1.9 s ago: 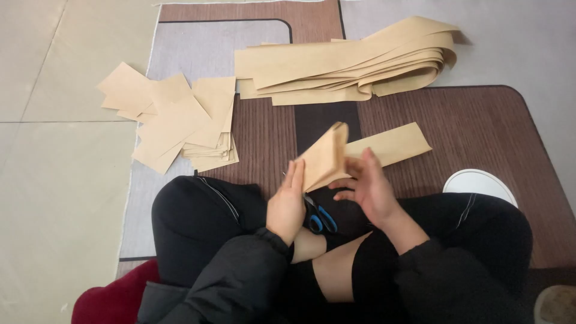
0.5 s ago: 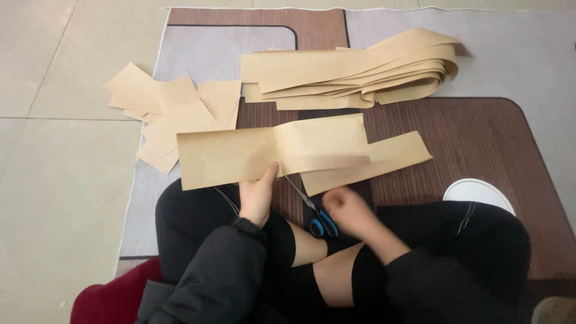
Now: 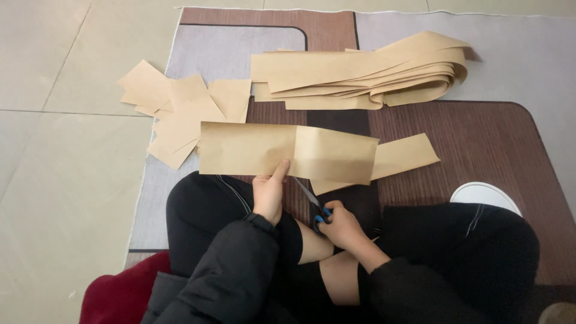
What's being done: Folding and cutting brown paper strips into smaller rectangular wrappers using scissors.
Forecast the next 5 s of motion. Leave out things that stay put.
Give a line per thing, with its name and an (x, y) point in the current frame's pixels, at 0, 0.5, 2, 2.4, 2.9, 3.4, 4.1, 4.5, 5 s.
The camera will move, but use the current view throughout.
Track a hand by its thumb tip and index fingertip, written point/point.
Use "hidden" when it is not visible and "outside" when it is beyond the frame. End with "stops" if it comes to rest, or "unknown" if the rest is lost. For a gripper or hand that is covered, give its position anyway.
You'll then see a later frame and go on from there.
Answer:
brown paper strip: (291, 152) (274, 148) (302, 161) (301, 160) (302, 159) (301, 160) (300, 160) (298, 158) (296, 158)
scissors with black and blue handles: (318, 206) (310, 220) (312, 202) (312, 201) (312, 200) (312, 201) stops
left hand: (286, 162)/(282, 160) (275, 161)/(272, 155) (305, 172)/(294, 170) (304, 174)/(293, 170) (304, 173)/(293, 169) (304, 174)/(294, 171) (304, 173)/(294, 169) (301, 172)/(293, 169) (300, 168)/(291, 162)
right hand: (321, 228)/(329, 208) (312, 237)/(307, 225) (316, 212)/(313, 218) (316, 210)/(313, 219) (317, 210)/(311, 220) (316, 211)/(313, 220) (315, 212)/(313, 219) (313, 213)/(312, 219) (311, 214)/(309, 219)

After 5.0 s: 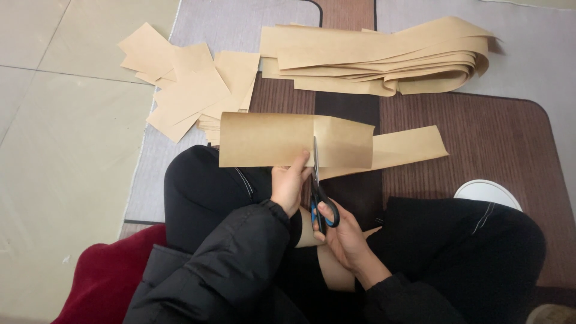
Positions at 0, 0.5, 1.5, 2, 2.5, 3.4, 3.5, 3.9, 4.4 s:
brown paper strip: (306, 141) (304, 141) (306, 143) (308, 144) (313, 149) (314, 151) (315, 151) (314, 152) (266, 115)
scissors with black and blue handles: (317, 186) (316, 186) (317, 185) (319, 184) (321, 179) (324, 177) (324, 177) (326, 177) (308, 194)
left hand: (309, 152)/(300, 146) (306, 146)/(293, 143) (300, 151)/(298, 143) (302, 152)/(298, 144) (311, 156)/(295, 151) (311, 156)/(294, 151) (312, 156)/(296, 151) (319, 157)/(299, 150) (269, 125)/(259, 122)
right hand: (319, 201)/(315, 206) (317, 204)/(311, 200) (322, 205)/(310, 197) (321, 203)/(310, 193) (319, 198)/(316, 188) (318, 194)/(317, 185) (317, 195)/(316, 184) (321, 192)/(319, 182) (307, 218)/(306, 198)

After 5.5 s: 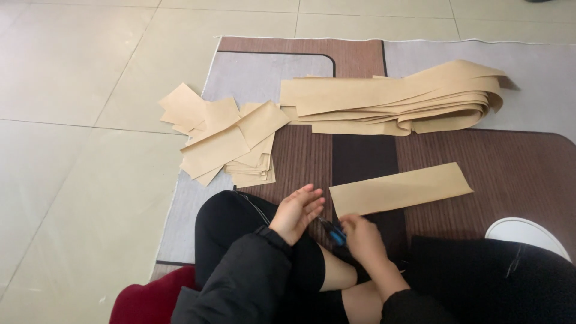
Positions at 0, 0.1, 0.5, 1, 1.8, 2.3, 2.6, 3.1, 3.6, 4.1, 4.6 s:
brown paper strip: (400, 190) (400, 190) (400, 190) (382, 190) (355, 229) (350, 232) (373, 203) (379, 221) (374, 249) (368, 244) (369, 244)
left hand: (313, 192)/(310, 185) (310, 191)/(309, 184) (311, 192)/(309, 185) (310, 180)/(317, 193) (324, 220)/(339, 202) (327, 209)/(332, 204) (331, 202)/(351, 207) (351, 229)/(354, 229) (346, 213)/(349, 213) (346, 208)/(350, 213) (348, 211)/(352, 210)
right hand: (346, 225)/(340, 222) (351, 226)/(350, 216) (354, 220)/(355, 213) (365, 210)/(364, 210) (373, 237)/(364, 223) (362, 246)/(353, 235) (367, 238)/(367, 230) (395, 211)/(393, 210) (383, 214)/(387, 212) (380, 214)/(385, 204) (384, 210)/(383, 210)

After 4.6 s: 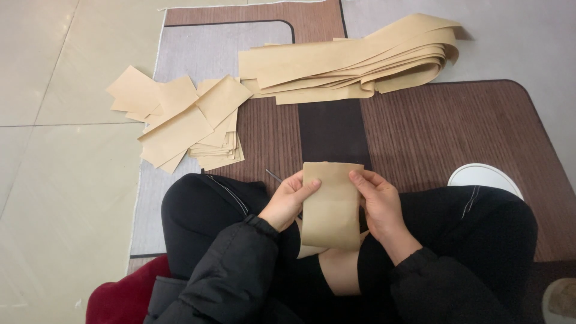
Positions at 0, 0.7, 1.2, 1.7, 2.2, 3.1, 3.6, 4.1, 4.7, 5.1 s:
brown paper strip: (332, 205) (333, 204) (332, 201) (332, 201) (332, 201) (334, 210) (347, 177) (327, 170) (324, 175) (322, 182)
left hand: (319, 179)/(323, 178) (314, 175)/(318, 176) (312, 172)/(316, 175) (312, 172)/(316, 174) (312, 172)/(318, 175) (320, 181)/(324, 180) (322, 193)/(317, 190) (282, 163)/(289, 167) (296, 162)/(300, 156) (319, 173)/(319, 169)
right hand: (353, 173)/(352, 173) (354, 174)/(355, 174) (355, 173)/(355, 174) (354, 173)/(355, 174) (355, 174)/(356, 174) (326, 169)/(333, 174) (382, 134)/(379, 140) (370, 143)/(366, 152) (351, 156)/(361, 137) (329, 171)/(325, 169)

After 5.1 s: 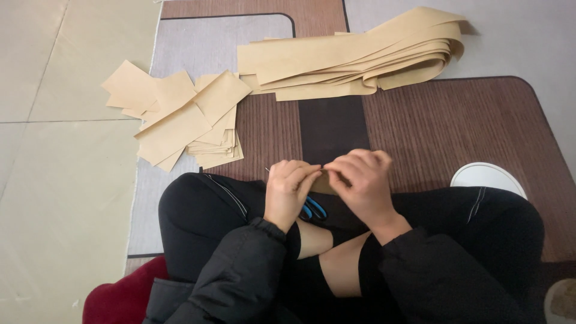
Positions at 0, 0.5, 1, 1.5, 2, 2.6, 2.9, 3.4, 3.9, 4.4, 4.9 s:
brown paper strip: (323, 180) (328, 177) (325, 179) (352, 159) (309, 156) (334, 156) (329, 165) (310, 155) (285, 146) (281, 146) (276, 141)
scissors with black and blue handles: (307, 203) (307, 203) (307, 203) (307, 203) (307, 203) (307, 203) (307, 203) (307, 203) (302, 204) (305, 200) (303, 215)
left hand: (320, 171)/(320, 167) (318, 170)/(317, 164) (313, 172)/(315, 168) (292, 166)/(296, 161) (272, 155)/(272, 150) (319, 172)/(296, 141) (340, 213)/(341, 194) (302, 166)/(297, 169) (287, 160)/(280, 162) (281, 157)/(275, 160) (274, 158)/(270, 157)
right hand: (330, 169)/(326, 167) (342, 163)/(341, 166) (329, 168)/(329, 167) (368, 143)/(367, 146) (356, 150)/(360, 141) (368, 144)/(364, 152) (366, 149)/(354, 156) (413, 128)/(384, 128) (316, 218)/(315, 207) (316, 217)/(318, 198) (319, 226)/(312, 216)

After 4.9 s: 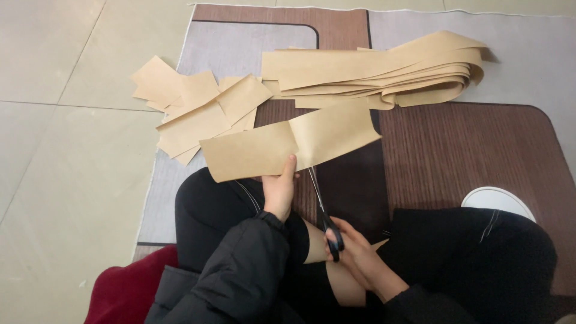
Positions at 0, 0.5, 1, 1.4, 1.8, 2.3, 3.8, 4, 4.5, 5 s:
brown paper strip: (294, 143) (306, 153) (306, 153) (306, 153) (308, 153) (306, 152) (295, 153) (299, 152) (307, 150) (299, 150)
scissors with black and blue handles: (323, 212) (319, 199) (319, 199) (319, 199) (319, 199) (319, 199) (316, 200) (315, 200) (316, 195) (313, 196)
left hand: (291, 159)/(287, 159) (303, 167)/(302, 166) (304, 167)/(302, 166) (304, 167)/(302, 166) (305, 167)/(304, 167) (303, 167)/(303, 167) (295, 164)/(295, 157) (293, 164)/(294, 154) (296, 165)/(298, 156) (290, 162)/(293, 154)
right hand: (332, 229)/(324, 219) (333, 210)/(321, 217) (333, 211)/(322, 219) (333, 210)/(323, 218) (333, 209)/(322, 217) (330, 211)/(321, 219) (325, 217)/(313, 214) (324, 218)/(313, 212) (325, 212)/(315, 214) (322, 215)/(313, 218)

